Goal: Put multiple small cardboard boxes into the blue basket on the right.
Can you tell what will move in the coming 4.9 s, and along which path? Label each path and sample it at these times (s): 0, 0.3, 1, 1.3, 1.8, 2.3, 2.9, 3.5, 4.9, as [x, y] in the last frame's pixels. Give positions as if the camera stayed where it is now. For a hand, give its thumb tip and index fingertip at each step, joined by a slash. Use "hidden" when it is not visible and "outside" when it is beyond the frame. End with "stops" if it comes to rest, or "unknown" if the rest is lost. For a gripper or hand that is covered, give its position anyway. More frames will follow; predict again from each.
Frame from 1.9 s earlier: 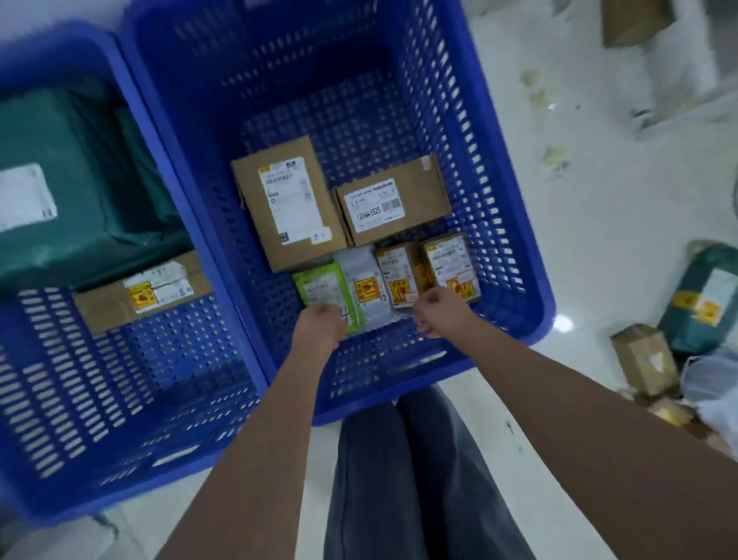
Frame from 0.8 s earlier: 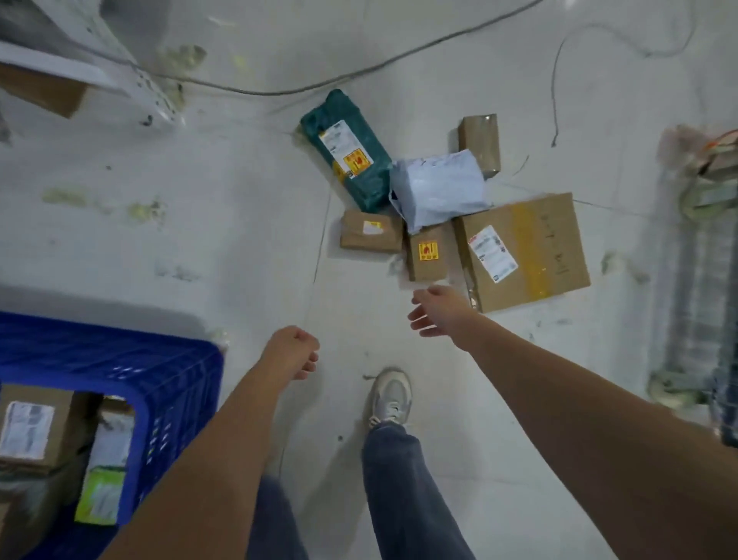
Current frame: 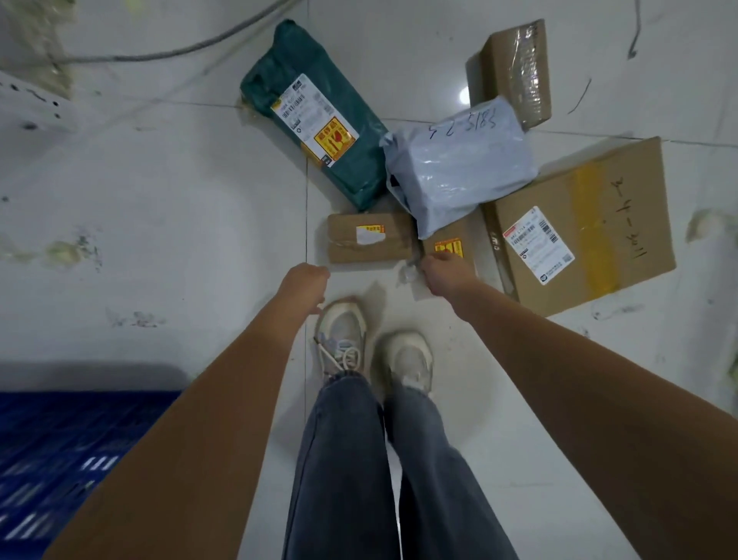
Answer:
small cardboard box with white label: [370, 237] [370, 237] [349, 274] [341, 245] [342, 259] [69, 408] outside [132, 547] [134, 531]
left hand: [323, 273]/[331, 281] [340, 240]/[323, 238] [308, 246]/[312, 261] [327, 231]/[302, 226] [286, 239]/[316, 240] outside/[45, 419] outside outside/[135, 551] outside
right hand: [423, 260]/[418, 260] [403, 246]/[403, 246] [377, 233]/[388, 259] [357, 283]/[386, 228] [357, 260]/[357, 254] [14, 430]/[27, 400] outside [129, 555]/[130, 532] outside

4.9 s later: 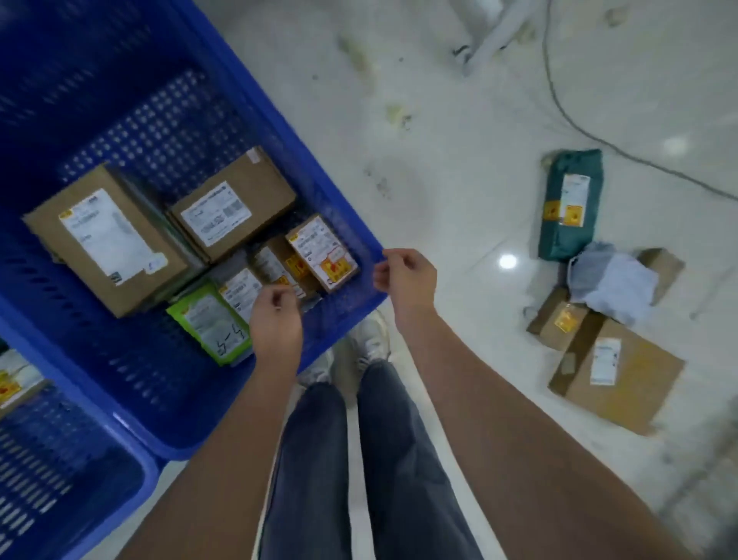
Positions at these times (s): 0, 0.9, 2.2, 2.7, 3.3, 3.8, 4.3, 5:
small cardboard box with fragile sticker marked 4-3: [562, 321] [562, 321] [561, 339] [606, 330] [660, 359] [575, 278] [331, 274] [209, 327]
left hand: [283, 292]/[294, 290] [528, 367]/[523, 375] [572, 337]/[552, 330] [637, 342]/[604, 321] outside/[710, 296] [589, 333]/[575, 294] [306, 298]/[286, 268] [188, 363]/[183, 340]
right hand: [391, 263]/[382, 259] [607, 396]/[605, 397] [568, 339]/[555, 353] [622, 355]/[631, 351] [733, 373]/[703, 344] [630, 313]/[608, 296] [358, 304]/[355, 283] [215, 342]/[215, 327]

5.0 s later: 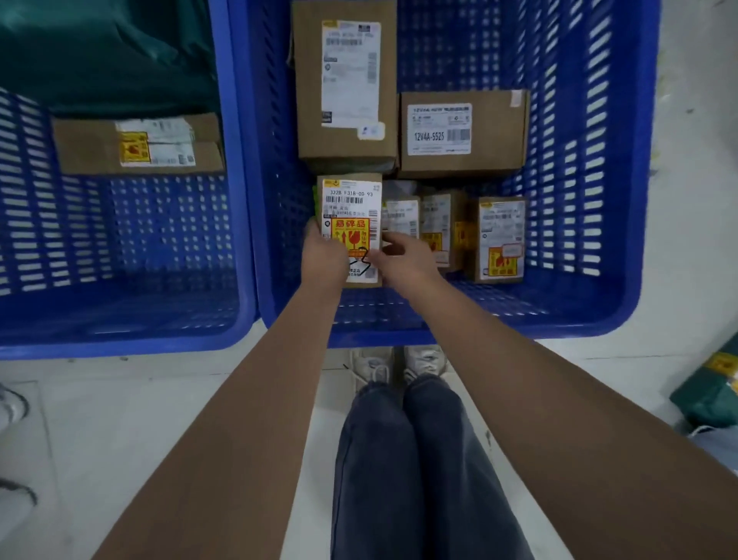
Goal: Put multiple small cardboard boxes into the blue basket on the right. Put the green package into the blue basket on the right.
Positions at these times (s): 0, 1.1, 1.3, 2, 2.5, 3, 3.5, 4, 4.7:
dark green package with fragile stickers: [712, 387] [712, 387] [712, 387] [712, 387] [712, 387] [712, 387] [736, 360] outside outside
left hand: [330, 249]/[335, 223] [363, 240]/[341, 237] [426, 232]/[407, 217] outside outside outside outside/[734, 376] outside outside
right hand: [369, 248]/[372, 234] [455, 228]/[452, 229] [526, 233]/[511, 234] [701, 519]/[687, 510] outside outside outside outside outside

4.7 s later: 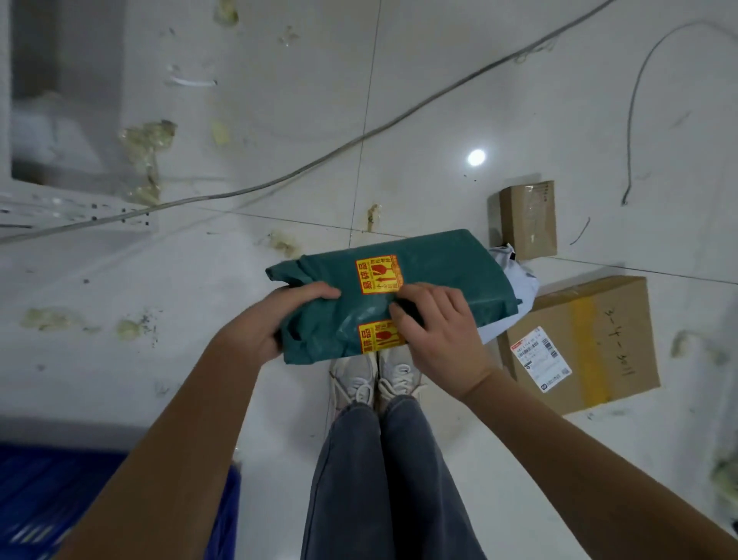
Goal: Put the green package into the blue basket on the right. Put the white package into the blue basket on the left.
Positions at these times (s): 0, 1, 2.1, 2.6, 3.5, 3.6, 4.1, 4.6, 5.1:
dark green package with fragile stickers: [392, 296] [360, 436] outside outside outside outside stops
left hand: [339, 288]/[343, 290] [273, 458]/[276, 451] outside outside outside outside outside outside outside
right hand: [410, 313]/[397, 299] [473, 389]/[452, 374] outside outside outside outside/[8, 558] outside outside [364, 548]/[372, 550]

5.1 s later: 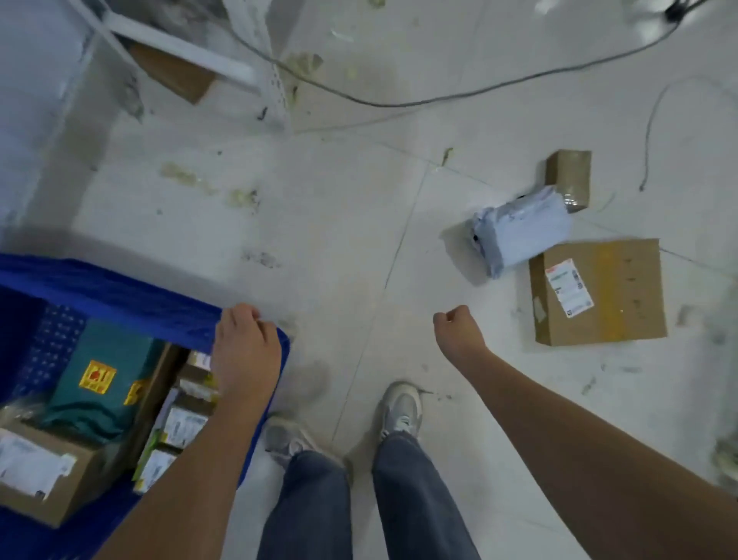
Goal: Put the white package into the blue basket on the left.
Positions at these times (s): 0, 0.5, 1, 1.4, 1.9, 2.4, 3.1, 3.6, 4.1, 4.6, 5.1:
white plastic mailer package: [521, 229] [521, 229] [521, 229] [529, 225] [534, 223] [552, 213] [559, 206] [564, 201] [523, 220] [406, 370] outside
left hand: [258, 320]/[253, 318] [434, 264]/[417, 264] [485, 234]/[463, 218] [512, 231]/[485, 211] [527, 239]/[494, 227] [546, 234]/[513, 206] unknown
right hand: [441, 316]/[446, 322] [525, 305]/[527, 312] [541, 261]/[536, 270] [525, 242]/[530, 253] [530, 226]/[534, 238] [549, 207]/[544, 248] unknown

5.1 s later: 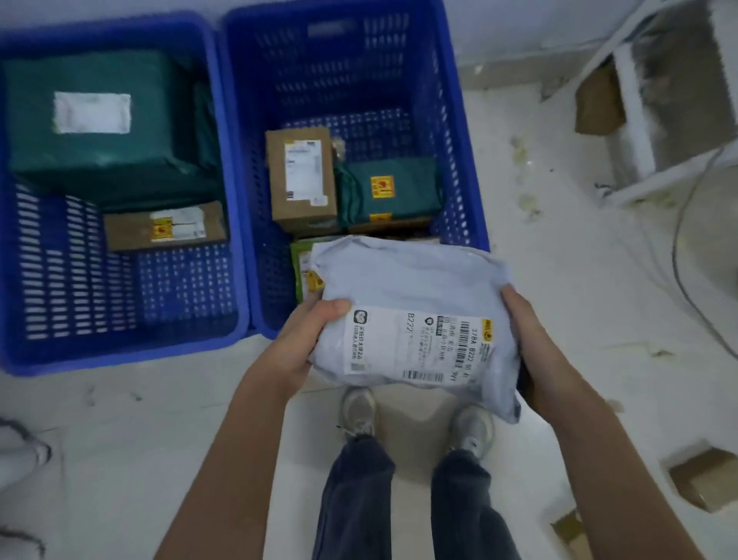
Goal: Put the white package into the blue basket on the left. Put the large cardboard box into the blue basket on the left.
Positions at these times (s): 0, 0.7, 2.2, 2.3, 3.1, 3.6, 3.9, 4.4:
white plastic mailer package: [413, 321] [182, 259] [131, 293] [133, 293] [138, 291] [138, 291] [138, 291] hidden
left hand: [351, 305]/[356, 285] [113, 269]/[123, 278] unknown
right hand: [497, 286]/[458, 300] [225, 238]/[238, 233] [122, 270]/[131, 267] [125, 269]/[135, 268] [160, 286]/[166, 300] [336, 346]/[318, 345] [445, 449]/[426, 440] outside/[538, 550]

